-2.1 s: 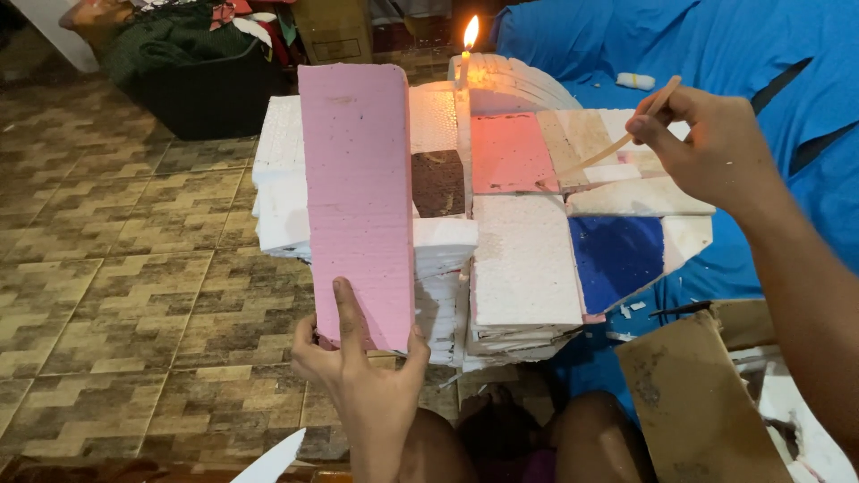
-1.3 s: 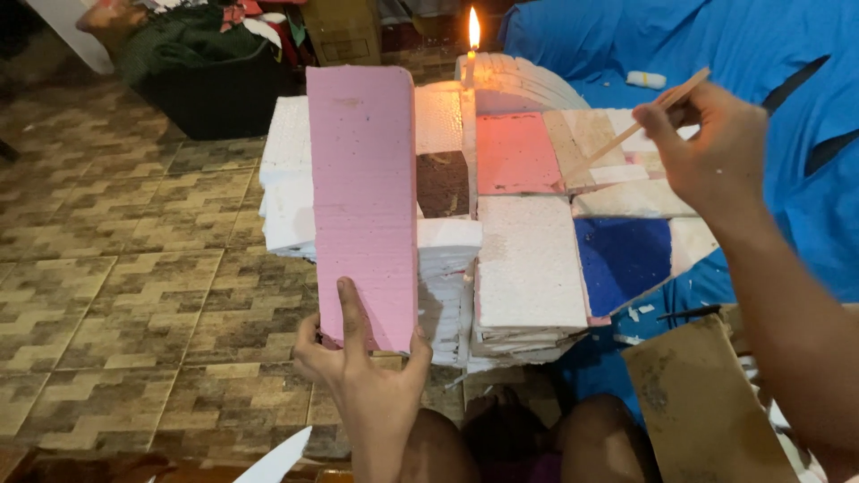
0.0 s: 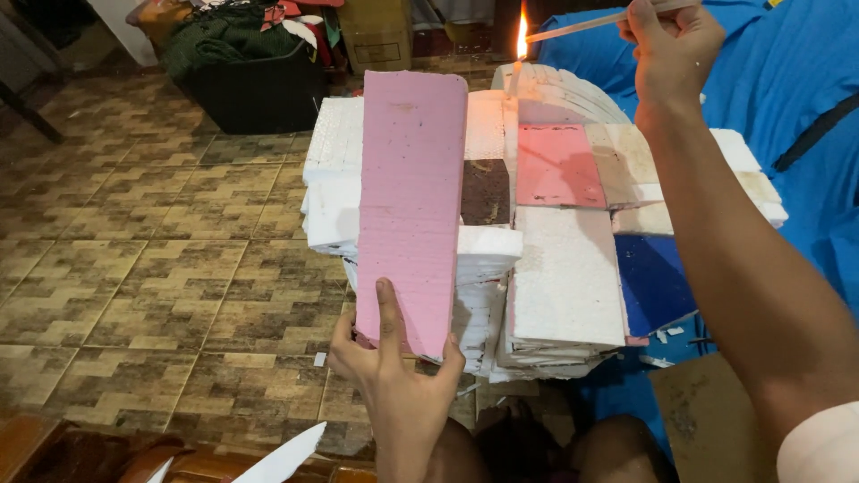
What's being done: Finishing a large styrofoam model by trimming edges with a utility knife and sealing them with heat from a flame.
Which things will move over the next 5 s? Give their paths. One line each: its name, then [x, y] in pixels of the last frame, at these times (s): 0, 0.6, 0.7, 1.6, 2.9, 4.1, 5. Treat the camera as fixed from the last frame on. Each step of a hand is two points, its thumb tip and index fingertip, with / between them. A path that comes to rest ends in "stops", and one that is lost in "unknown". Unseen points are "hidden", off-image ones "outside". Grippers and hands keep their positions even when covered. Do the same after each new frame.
translucent glue stick: [611, 19] [614, 23] [615, 23] [628, 98] [671, 66] [611, 46] [612, 49]
right hand: outside/[637, 5] [635, 6]/[641, 5] [636, 6]/[642, 6] [637, 73]/[644, 71] [654, 62]/[659, 67] [615, 38]/[612, 36] [611, 47]/[612, 38]

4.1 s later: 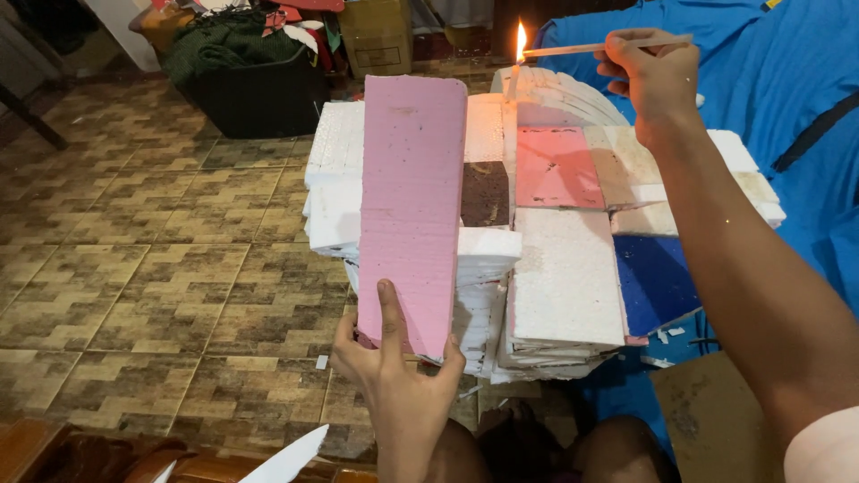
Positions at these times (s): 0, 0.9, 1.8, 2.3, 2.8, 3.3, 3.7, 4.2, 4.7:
long pink foam slab: [411, 215] [408, 215] [410, 213] [411, 215] [605, 228] [633, 228] [624, 215] [600, 210] [599, 208]
translucent glue stick: [607, 47] [608, 50] [645, 121] [668, 100] outside outside outside outside outside
left hand: [447, 350]/[393, 281] [449, 347]/[392, 281] [450, 349]/[396, 284] [449, 348]/[395, 283] [625, 322]/[556, 250] [654, 290]/[578, 242] [645, 276]/[565, 231] [617, 273]/[544, 236] [630, 267]/[541, 235]
right hand: [611, 39]/[608, 37] [607, 48]/[608, 39] [642, 117]/[643, 114] [659, 95]/[663, 88] outside outside outside outside outside

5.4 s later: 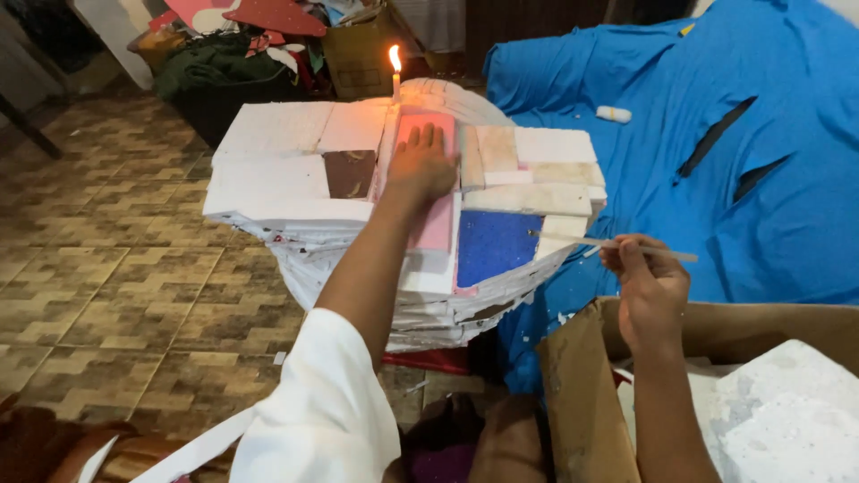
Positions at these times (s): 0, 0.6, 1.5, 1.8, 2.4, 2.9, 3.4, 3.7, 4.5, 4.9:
translucent glue stick: [613, 244] [604, 251] [601, 249] [604, 248] [608, 249] [613, 246] [621, 248] [626, 254] [631, 253] [706, 250]
left hand: [455, 153]/[438, 129] [440, 144]/[432, 125] [441, 145]/[435, 124] [442, 145]/[435, 124] [442, 145]/[434, 126] [455, 145]/[447, 123] [444, 298]/[452, 182] [431, 267]/[439, 190] [434, 274]/[444, 189] [392, 262]/[390, 256]
right hand: [630, 242]/[622, 242] [621, 246]/[610, 248] [620, 249]/[611, 245] [623, 248]/[615, 244] [628, 248]/[619, 245] [636, 246]/[626, 243] [643, 249]/[634, 245] [649, 256]/[638, 253] [659, 253]/[646, 250] [724, 263]/[725, 248]

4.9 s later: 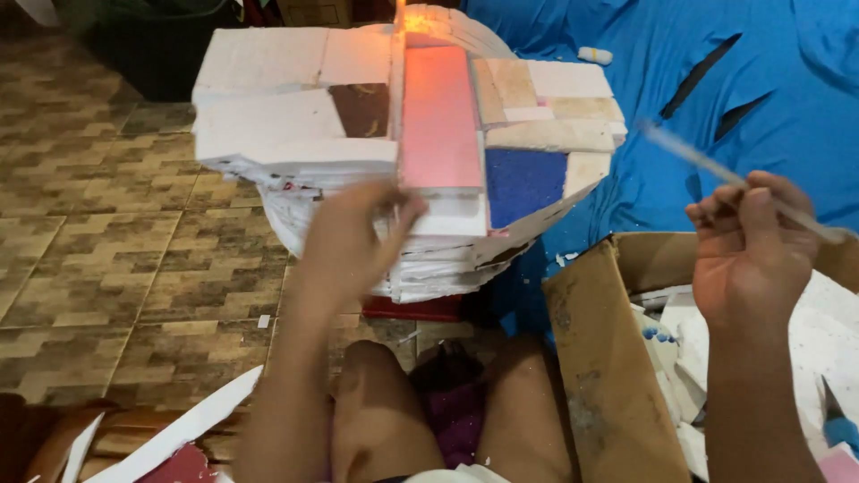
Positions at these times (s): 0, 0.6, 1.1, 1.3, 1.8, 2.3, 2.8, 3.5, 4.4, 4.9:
translucent glue stick: [742, 182] outside [486, 27] [464, 45] [462, 52] [468, 65] [514, 22] [631, 51] outside outside
left hand: [422, 207]/[413, 201] [485, 389]/[478, 394] [443, 337]/[440, 341] [409, 288]/[375, 279] [441, 259]/[379, 220] [431, 294]/[378, 254] [493, 202]/[470, 149] [454, 98]/[438, 72] [479, 134]/[454, 105] [486, 268]/[481, 212]
right hand: [762, 195]/[762, 180] [539, 7]/outside [503, 44]/[504, 25] [483, 55]/[478, 41] [472, 56]/[465, 46] [480, 55]/[473, 45] [527, 36]/[518, 26] [653, 66]/[636, 44] outside outside

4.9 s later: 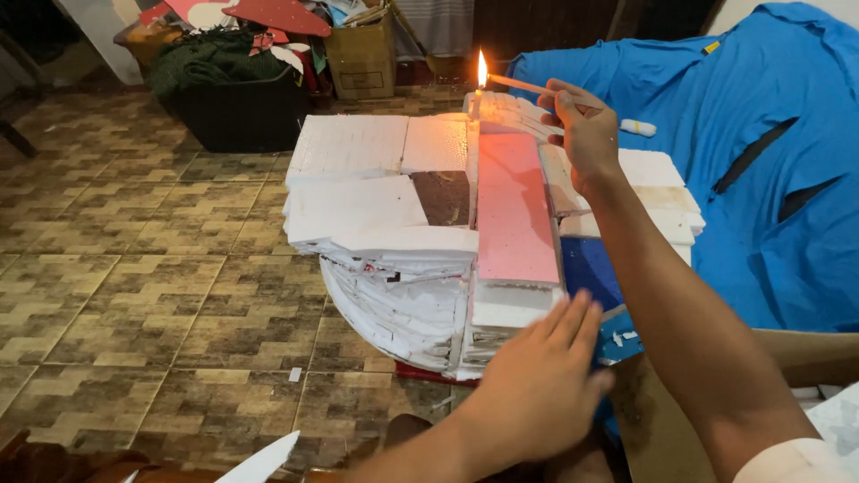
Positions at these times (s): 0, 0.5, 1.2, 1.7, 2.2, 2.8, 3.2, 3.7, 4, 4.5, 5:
translucent glue stick: [542, 90] [539, 88] [547, 121] [546, 122] [526, 117] [529, 154] [539, 136] [536, 140] [542, 124] [687, 90] [849, 147]
left hand: [605, 376]/[590, 308] [470, 438]/[507, 448] [451, 424]/[490, 436] [456, 427]/[495, 439] [456, 425]/[495, 436] [457, 423]/[493, 433] [456, 425]/[492, 434] [457, 423]/[492, 431] [458, 423]/[492, 429] [588, 220]/[564, 208] [577, 176]/[523, 144]
right hand: [561, 94]/[550, 85] [560, 88]/[547, 81] [563, 104]/[544, 117] [560, 107]/[545, 115] [525, 110]/[514, 123] [517, 159]/[512, 171] [544, 122]/[537, 130] [530, 138]/[528, 134] [537, 118]/[533, 121] [693, 93]/[695, 76] [856, 146]/[855, 141]

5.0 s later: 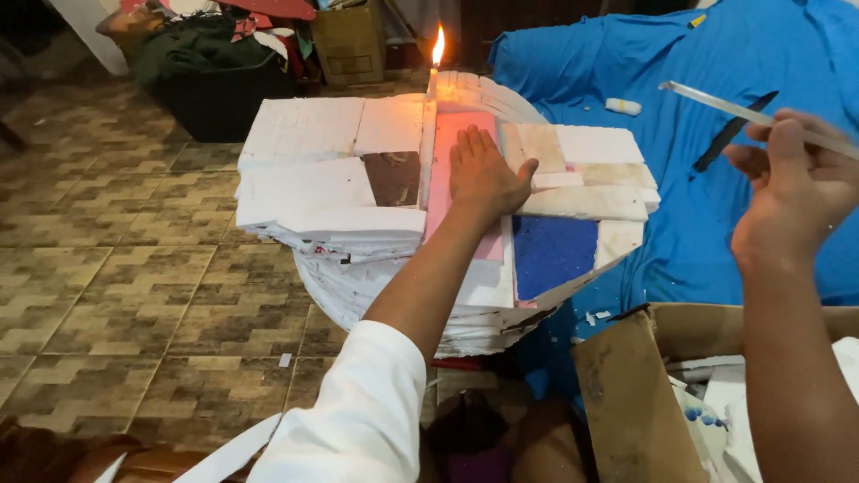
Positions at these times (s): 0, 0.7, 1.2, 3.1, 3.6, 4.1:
translucent glue stick: [772, 122] outside outside [338, 119] [338, 110] [338, 110]
left hand: [532, 161]/[478, 130] [552, 225]/[535, 201] outside unknown
right hand: [784, 120]/[784, 115] outside outside [333, 116]/[359, 117] [367, 103]/[371, 76] outside

